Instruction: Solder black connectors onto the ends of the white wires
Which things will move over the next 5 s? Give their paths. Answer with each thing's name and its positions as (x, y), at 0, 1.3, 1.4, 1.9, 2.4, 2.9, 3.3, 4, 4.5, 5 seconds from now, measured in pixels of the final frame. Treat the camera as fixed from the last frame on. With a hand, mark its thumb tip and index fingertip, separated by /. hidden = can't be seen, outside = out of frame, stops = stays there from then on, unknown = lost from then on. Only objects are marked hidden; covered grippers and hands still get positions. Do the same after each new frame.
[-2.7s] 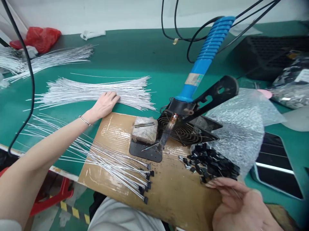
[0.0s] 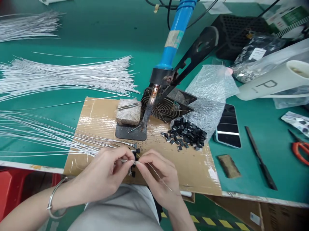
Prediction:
white wire: (80, 153) (87, 147) stops
thin silver solder wire: (159, 177) (164, 169) (163, 168) (162, 164) (164, 162) (164, 161) (163, 162) (161, 163) (163, 161) (166, 160)
small connector: (134, 163) (138, 153) (138, 153) (138, 153) (139, 154) (139, 152) (139, 150) (138, 150) (138, 153) (139, 151)
left hand: (132, 160)/(131, 168) (135, 150)/(133, 160) (135, 150)/(133, 160) (133, 152)/(131, 159) (133, 154)/(132, 161) (132, 152)/(131, 159) stops
right hand: (138, 162)/(138, 171) (140, 156)/(138, 158) (141, 155)/(138, 157) (141, 153)/(137, 153) (144, 153)/(139, 158) (144, 152)/(139, 156) (143, 150)/(137, 153) (141, 151)/(136, 154) (142, 152)/(140, 160) (143, 152)/(139, 154)

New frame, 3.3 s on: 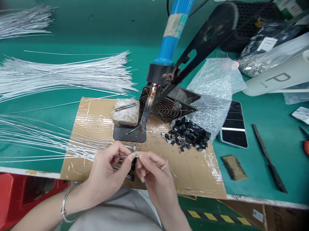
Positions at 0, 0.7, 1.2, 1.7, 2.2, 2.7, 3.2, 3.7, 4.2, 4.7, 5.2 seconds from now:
white wire: (80, 154) (80, 154) (80, 155) (80, 155) (82, 154) (84, 152) (84, 152) (84, 150) stops
thin silver solder wire: (163, 169) (161, 169) (163, 167) (166, 167) (169, 167) (221, 185) (205, 177) (177, 169) (169, 169) (170, 168) (170, 171)
small connector: (137, 155) (136, 154) (136, 158) (137, 155) (137, 153) (134, 149) (134, 148) (135, 148) (135, 149) (135, 148) (138, 149)
left hand: (130, 153)/(129, 162) (130, 153)/(128, 161) (130, 155)/(130, 164) (129, 154)/(130, 161) (131, 153)/(132, 161) (129, 151)/(132, 156) (130, 149)/(132, 155) (130, 148)/(130, 156) (131, 150)/(132, 158) (132, 149)/(132, 156) (136, 151)/(135, 157)
right hand: (141, 155)/(135, 158) (138, 156)/(134, 158) (140, 158)/(138, 165) (141, 157)/(137, 159) (140, 156)/(135, 157) (194, 150)/(191, 149) (179, 150)/(178, 147) (148, 152)/(148, 154) (139, 151)/(138, 156) (145, 150)/(143, 153) (142, 149)/(140, 150)

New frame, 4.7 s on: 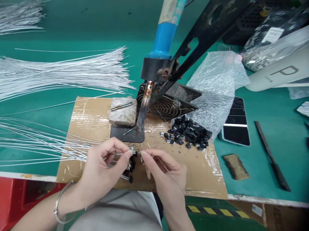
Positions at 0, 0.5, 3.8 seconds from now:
white wire: (77, 153) (79, 153) (91, 138)
small connector: (132, 150) (135, 151) (126, 147)
left hand: (129, 151)/(129, 158) (133, 153)/(132, 159) (126, 151)/(117, 150)
right hand: (142, 151)/(140, 155) (139, 151)/(137, 152) (243, 150)/(235, 140)

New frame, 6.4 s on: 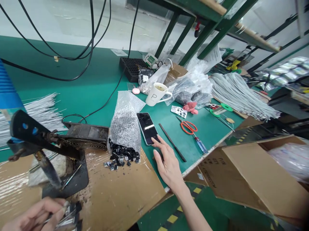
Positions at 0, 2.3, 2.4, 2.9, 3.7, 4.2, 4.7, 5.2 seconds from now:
thin silver solder wire: hidden hidden hidden (95, 218) (97, 216) (93, 210) (94, 208) (91, 208)
small connector: hidden (68, 205) (64, 207) (64, 206) (67, 198) (65, 194) (64, 190) (63, 191)
right hand: (154, 151)/(151, 145) (153, 150)/(150, 145) (158, 152)/(152, 147) outside (84, 199)/(82, 208) (82, 196)/(83, 207) (82, 194)/(83, 204) (79, 193)/(81, 205)

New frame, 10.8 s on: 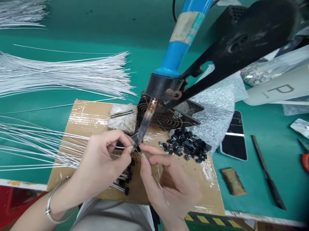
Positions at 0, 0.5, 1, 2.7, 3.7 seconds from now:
left hand: (130, 147)/(131, 153) (128, 147)/(131, 153) (128, 148)/(131, 154) (103, 144)/(110, 144) (63, 97)/(74, 104)
right hand: (143, 157)/(145, 166) (142, 158)/(144, 165) (140, 160)/(143, 166) (235, 169)/(198, 155) unknown

